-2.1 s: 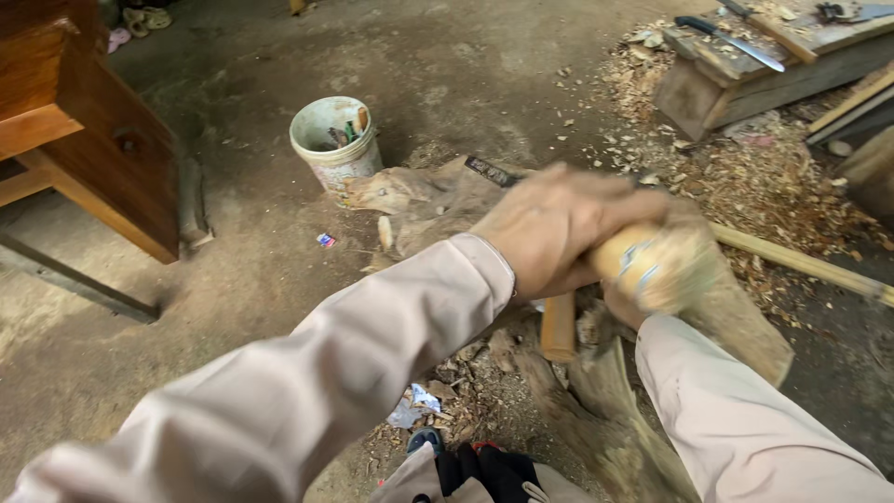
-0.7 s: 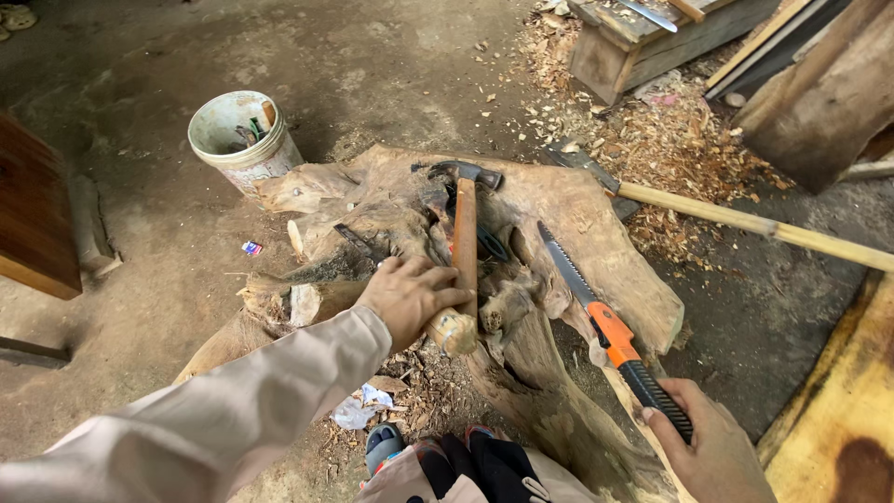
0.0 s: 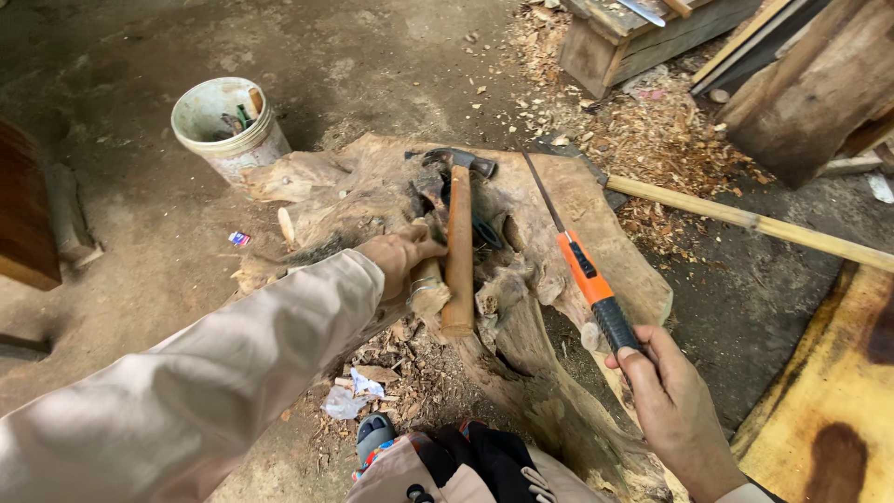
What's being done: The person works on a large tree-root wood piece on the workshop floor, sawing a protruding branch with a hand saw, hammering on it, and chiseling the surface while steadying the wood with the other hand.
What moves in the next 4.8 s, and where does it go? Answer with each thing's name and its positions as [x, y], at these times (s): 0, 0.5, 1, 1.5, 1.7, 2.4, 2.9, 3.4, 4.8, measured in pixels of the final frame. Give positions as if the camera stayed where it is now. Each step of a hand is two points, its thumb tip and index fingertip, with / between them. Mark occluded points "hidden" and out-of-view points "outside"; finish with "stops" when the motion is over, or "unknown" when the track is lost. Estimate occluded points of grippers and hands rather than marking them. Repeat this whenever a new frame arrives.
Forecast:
folding hand saw with orange and black handle: [584, 268] [507, 196] [350, 325] [324, 336] [334, 399] [345, 410] [337, 445] [394, 399] [375, 405]
chisel with frayed wooden handle: [425, 277] [418, 247] stops
left hand: [404, 285]/[440, 251] [408, 296]/[425, 275] [87, 389]/[91, 360] [71, 416]/[73, 370] [86, 409]/[74, 364] [83, 410]/[62, 362] [94, 414]/[68, 365] [93, 413]/[58, 365] [92, 411]/[43, 367]
right hand: [626, 351]/[617, 349] [554, 283]/[536, 286] [396, 409]/[396, 426] [337, 427]/[346, 445] [335, 458]/[348, 469] [348, 492]/outside outside [409, 498]/outside [380, 494]/outside

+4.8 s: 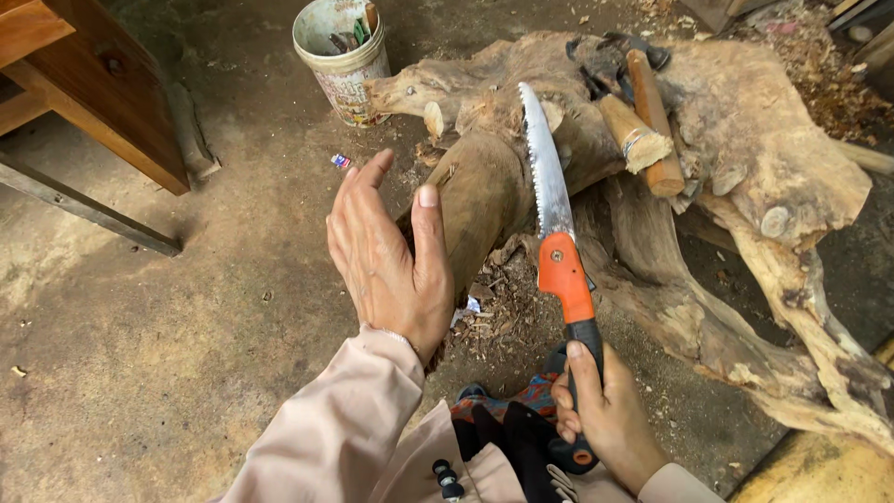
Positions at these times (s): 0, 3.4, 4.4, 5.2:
folding hand saw with orange and black handle: [564, 277] [555, 175] [582, 252] [568, 200]
left hand: [421, 196]/[376, 158] outside [438, 165]/[417, 152] [433, 168]/[420, 156]
right hand: [574, 353]/[573, 375] [563, 244]/[564, 270] [592, 315]/[590, 351] [584, 271]/[585, 306]

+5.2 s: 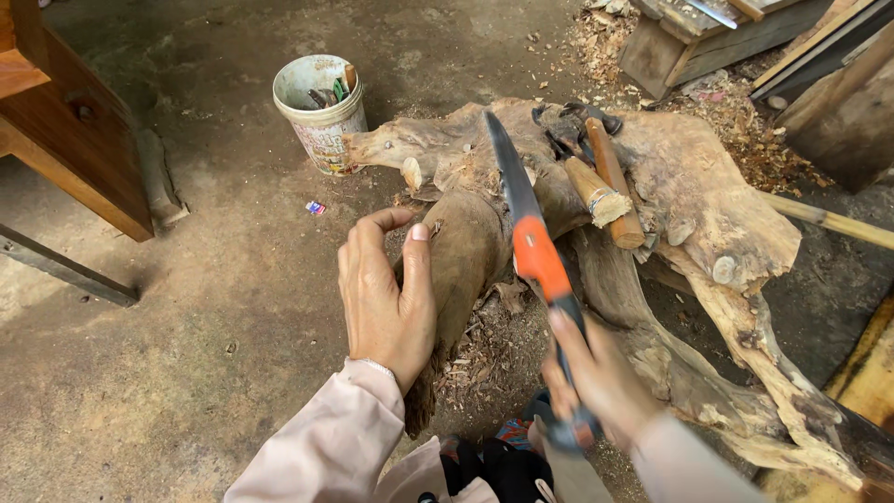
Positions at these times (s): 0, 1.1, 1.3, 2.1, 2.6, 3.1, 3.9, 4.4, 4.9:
folding hand saw with orange and black handle: [539, 257] [549, 300] [535, 229] [614, 176] [553, 202] [599, 259] [525, 183] [543, 197] [528, 201]
left hand: [417, 232]/[405, 220] [414, 233]/[397, 216] [409, 230]/[392, 212] [514, 208]/[509, 183] [378, 254]/[376, 243] [368, 275]/[368, 254] [406, 297]/[381, 241] [411, 300]/[385, 241] [409, 305]/[387, 246]
right hand: [558, 324]/[560, 358] [557, 353]/[557, 385] [561, 280]/[562, 308] [651, 237]/[646, 263] [645, 268]/[619, 229] [705, 364]/[695, 315] [569, 246]/[575, 217] [595, 274]/[606, 256] [559, 267]/[573, 245]

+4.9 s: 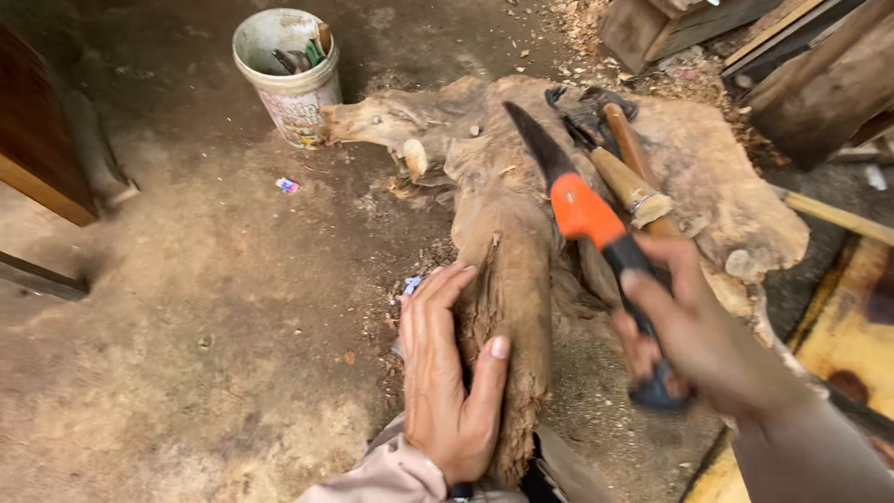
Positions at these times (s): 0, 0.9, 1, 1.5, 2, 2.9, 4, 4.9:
folding hand saw with orange and black handle: [584, 211] [635, 311] [623, 279] [611, 259] [619, 251] [629, 287] [598, 228] [624, 285]
left hand: [492, 342]/[461, 275] [494, 325]/[448, 277] [500, 318]/[452, 271] [497, 294]/[444, 257] [499, 287]/[437, 251] [502, 286]/[440, 249] [501, 284]/[444, 251] [504, 298]/[453, 255]
right hand: [624, 285]/[629, 257] [691, 415]/[689, 381] [677, 360]/[677, 332] [649, 336]/[651, 299] [662, 323]/[669, 292] [669, 364]/[665, 331] [633, 292]/[638, 265] [661, 362]/[664, 329]

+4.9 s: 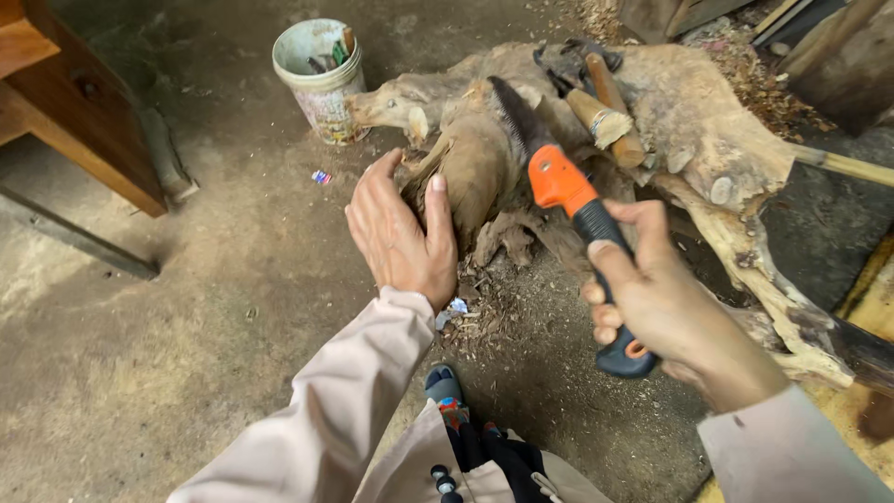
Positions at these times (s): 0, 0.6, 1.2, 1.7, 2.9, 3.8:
folding hand saw with orange and black handle: [560, 180] [535, 141] [530, 126] [519, 108] [550, 176] [523, 145]
right hand: [594, 245]/[604, 222] [557, 194]/[570, 172] [554, 174]/[564, 155] [536, 144]/[546, 126] [573, 233]/[584, 213] [542, 207]/[553, 188]

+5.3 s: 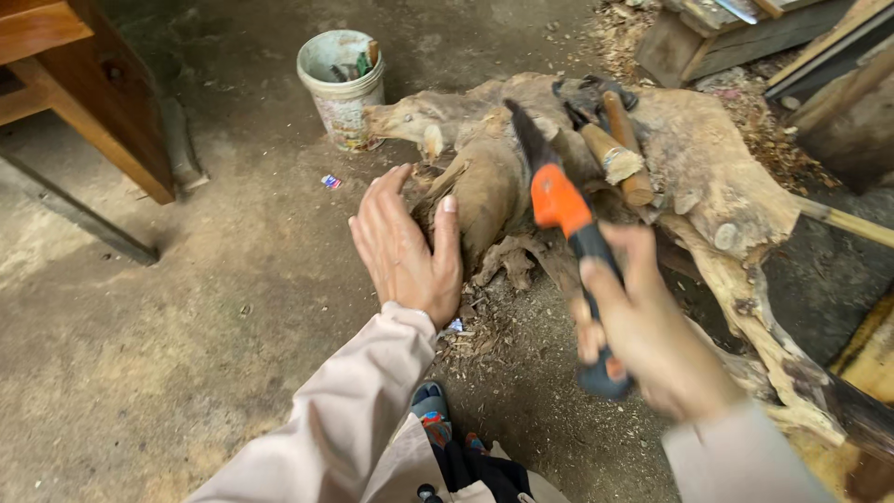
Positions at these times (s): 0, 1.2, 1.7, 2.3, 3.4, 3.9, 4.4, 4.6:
folding hand saw with orange and black handle: [559, 200] [542, 179] [555, 178] [534, 150] [531, 169] [530, 171] [541, 187] [561, 199]
right hand: [582, 256]/[595, 239] [563, 240]/[574, 221] [585, 237]/[593, 213] [550, 202]/[563, 187] [535, 223]/[552, 203] [531, 224]/[547, 207] [556, 251]/[570, 236] [587, 261]/[597, 244]

